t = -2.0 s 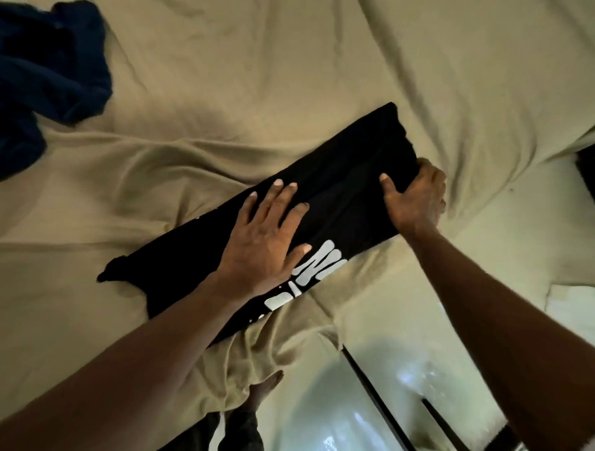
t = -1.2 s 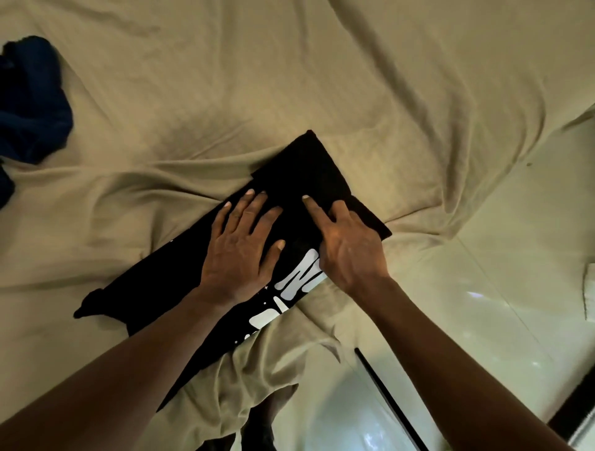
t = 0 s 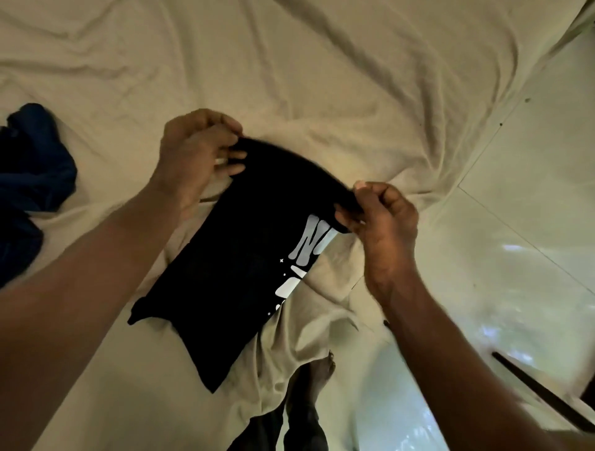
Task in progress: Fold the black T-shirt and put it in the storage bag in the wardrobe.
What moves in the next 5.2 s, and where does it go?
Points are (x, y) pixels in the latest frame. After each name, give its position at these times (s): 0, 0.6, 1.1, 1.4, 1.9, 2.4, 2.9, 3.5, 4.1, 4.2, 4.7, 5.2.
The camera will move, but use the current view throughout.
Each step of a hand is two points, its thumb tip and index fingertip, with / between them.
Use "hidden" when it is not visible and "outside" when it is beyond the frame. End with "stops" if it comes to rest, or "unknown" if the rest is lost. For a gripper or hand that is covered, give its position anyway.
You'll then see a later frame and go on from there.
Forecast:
black T-shirt with white lettering: (246, 256) (238, 269) (232, 277) (241, 241) (227, 277) (241, 260) (234, 280) hidden hidden hidden hidden hidden
left hand: (235, 134)/(240, 132) (215, 188)/(220, 179) (239, 210)/(263, 193) (202, 183)/(212, 168) (167, 275)/(159, 264) (179, 213)/(186, 234) (206, 262)/(203, 260) unknown
right hand: (353, 184)/(354, 195) (324, 228)/(324, 242) (302, 243)/(310, 234) (314, 218)/(318, 206) (277, 295)/(287, 295) (304, 244)/(305, 254) (279, 261)/(289, 255) unknown

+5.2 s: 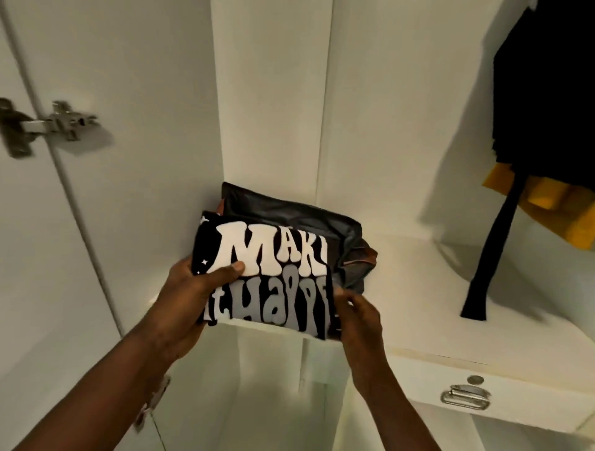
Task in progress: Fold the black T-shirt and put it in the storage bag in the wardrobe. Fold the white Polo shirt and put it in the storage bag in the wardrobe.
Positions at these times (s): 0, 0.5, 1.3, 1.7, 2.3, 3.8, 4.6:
black T-shirt with white lettering: (267, 275) (303, 212) (324, 242) (335, 214) (335, 214) hidden hidden
dark gray fabric storage bag: (297, 223) (277, 270) (279, 253) (282, 235) (281, 242) hidden hidden
left hand: (240, 270)/(239, 248) (292, 207)/(291, 202) (318, 240)/(309, 211) (326, 225)/(325, 222) (279, 210)/(281, 201) unknown
right hand: (336, 291)/(327, 293) (327, 259)/(353, 245) (387, 215)/(379, 219) (388, 202)/(388, 200) (307, 224)/(309, 221) unknown

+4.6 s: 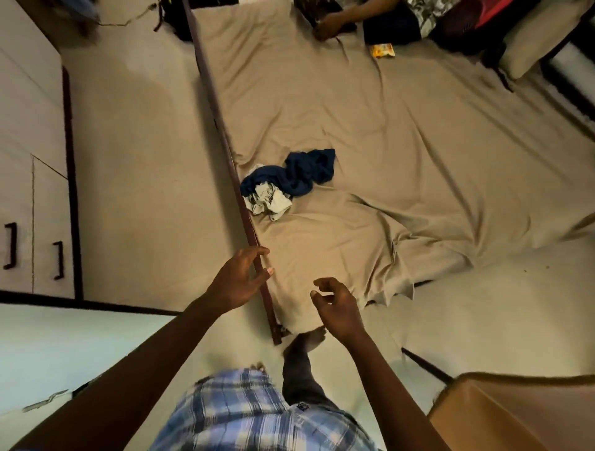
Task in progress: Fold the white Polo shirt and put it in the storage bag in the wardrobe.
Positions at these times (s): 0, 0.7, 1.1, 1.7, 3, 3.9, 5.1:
white polo shirt: (268, 199) (268, 199) (267, 195) (275, 155) (373, 205) (371, 166) (343, 206)
left hand: (271, 271)/(269, 255) (268, 196)/(263, 198) (259, 184)/(259, 185) (239, 152)/(243, 155) (456, 39)/(458, 42) (338, 105)/(358, 135) (357, 172)/(347, 164)
right hand: (313, 293)/(314, 284) (277, 205)/(281, 205) (267, 192)/(275, 193) (307, 132)/(299, 137) (395, 150)/(392, 156) (382, 144)/(379, 131) (401, 149)/(403, 156)

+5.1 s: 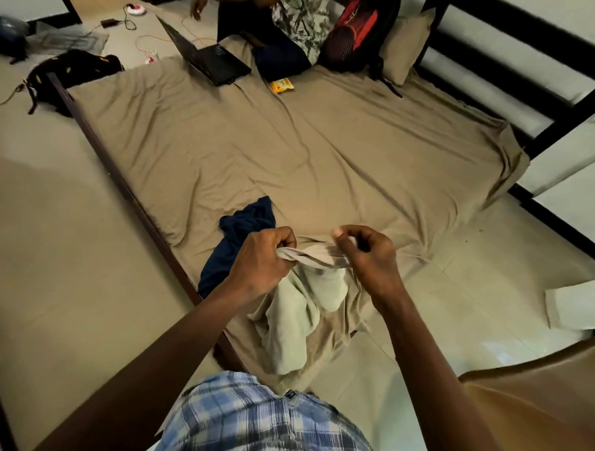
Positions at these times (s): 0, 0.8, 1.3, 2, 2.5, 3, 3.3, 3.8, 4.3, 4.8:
white polo shirt: (297, 298) (292, 293) (325, 241) (326, 285) (353, 320) (359, 290) (338, 259) (324, 195) (338, 176) (317, 274)
left hand: (299, 256)/(287, 257) (295, 255)/(283, 246) (275, 271)/(283, 290) (230, 259)/(230, 254) (248, 299)/(247, 279) (226, 240)/(223, 234) (208, 191)/(210, 196) (250, 123)/(252, 122) (232, 168)/(235, 165) (224, 298)/(226, 298)
right hand: (335, 230)/(338, 230) (305, 215)/(314, 232) (382, 133)/(365, 158) (464, 203)/(447, 211) (499, 233)/(481, 240) (522, 242)/(500, 245) (493, 229)/(473, 241) (461, 138)/(448, 153) (434, 225)/(419, 242) (357, 335)/(357, 341)

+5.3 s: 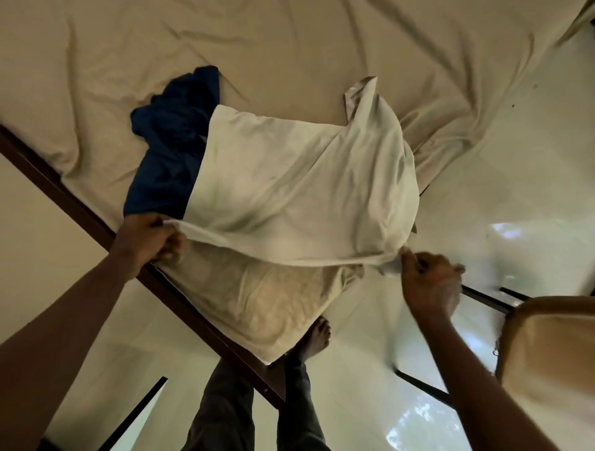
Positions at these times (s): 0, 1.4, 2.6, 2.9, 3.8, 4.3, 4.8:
white polo shirt: (307, 191) (290, 183) (270, 157) (268, 155) (279, 168) (292, 172) (307, 177)
left hand: (176, 226)/(176, 231) (179, 193)/(175, 195) (196, 176)/(186, 169) (189, 177)/(187, 179) (184, 178)/(169, 187) (310, 224)/(306, 219) (344, 236)/(347, 231)
right hand: (408, 246)/(413, 258) (257, 140)/(263, 133) (193, 163)/(210, 177) (191, 157)/(204, 171) (223, 183)/(222, 170) (363, 223)/(375, 217) (428, 230)/(431, 228)

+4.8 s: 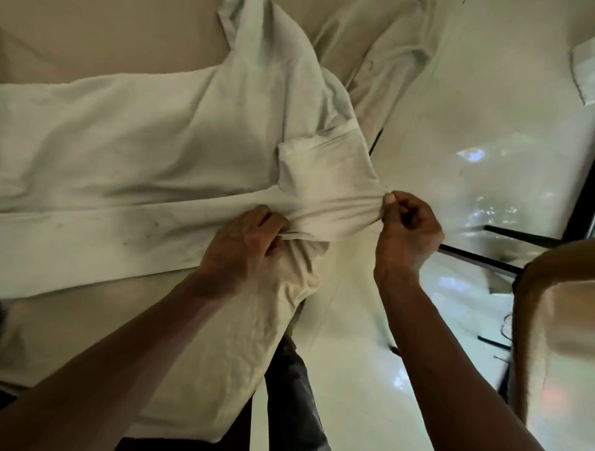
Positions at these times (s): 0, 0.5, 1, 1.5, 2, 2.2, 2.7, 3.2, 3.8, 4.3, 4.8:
white polo shirt: (186, 167) (201, 163) (208, 154) (218, 157) (199, 172) (190, 163) (195, 162) (211, 160) (192, 166) (195, 163) (202, 160)
left hand: (274, 241)/(277, 231) (308, 168)/(288, 142) (333, 142)/(307, 128) (332, 206)/(334, 200) (292, 179)/(285, 179) (283, 159)/(273, 156) (297, 128)/(282, 132) (267, 12)/(242, 33) (240, 122)/(243, 83) outside (243, 24)/(233, 52)
right hand: (390, 201)/(393, 197) (377, 195)/(374, 192) (375, 200)/(378, 190) (402, 154)/(353, 181) (369, 168)/(370, 161) (377, 147)/(389, 138) (383, 134)/(388, 135) (296, 107)/(313, 85) (311, 57)/(313, 11) (314, 14)/(310, 27) outside/(316, 10)

